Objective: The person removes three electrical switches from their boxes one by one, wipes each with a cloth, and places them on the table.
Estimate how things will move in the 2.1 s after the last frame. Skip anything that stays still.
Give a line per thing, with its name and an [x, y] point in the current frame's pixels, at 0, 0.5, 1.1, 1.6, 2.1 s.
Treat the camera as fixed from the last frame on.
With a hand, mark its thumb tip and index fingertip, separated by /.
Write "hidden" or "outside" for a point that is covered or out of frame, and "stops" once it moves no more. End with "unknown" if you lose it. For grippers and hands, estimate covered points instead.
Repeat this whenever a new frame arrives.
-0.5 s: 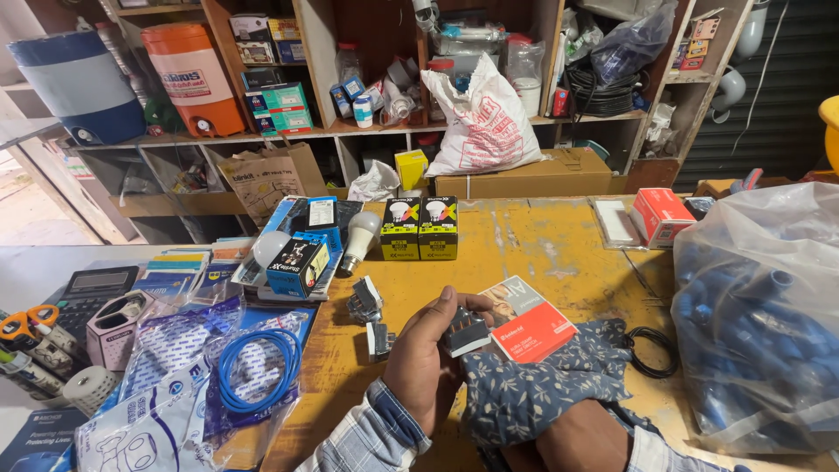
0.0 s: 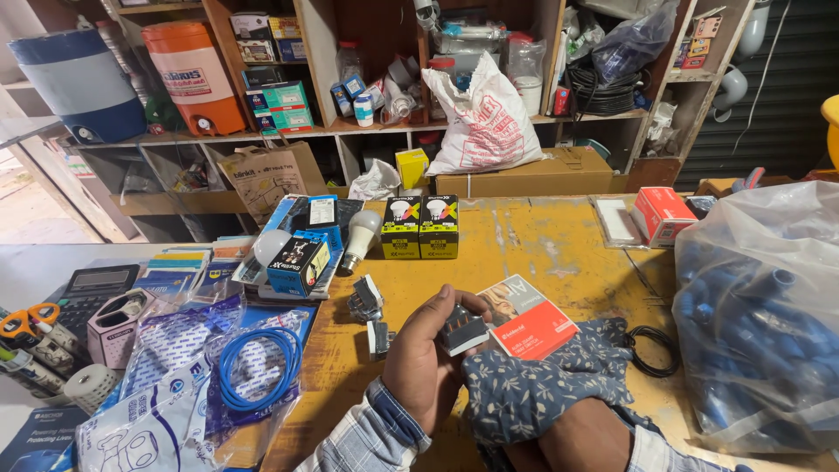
blue floral cloth: [544, 380] [542, 381] [545, 378] [577, 377] [561, 391]
right hand: [509, 447]/[495, 389] [522, 430]/[518, 385] [520, 443]/[510, 381] [534, 410]/[531, 368] [550, 406]/[546, 361]

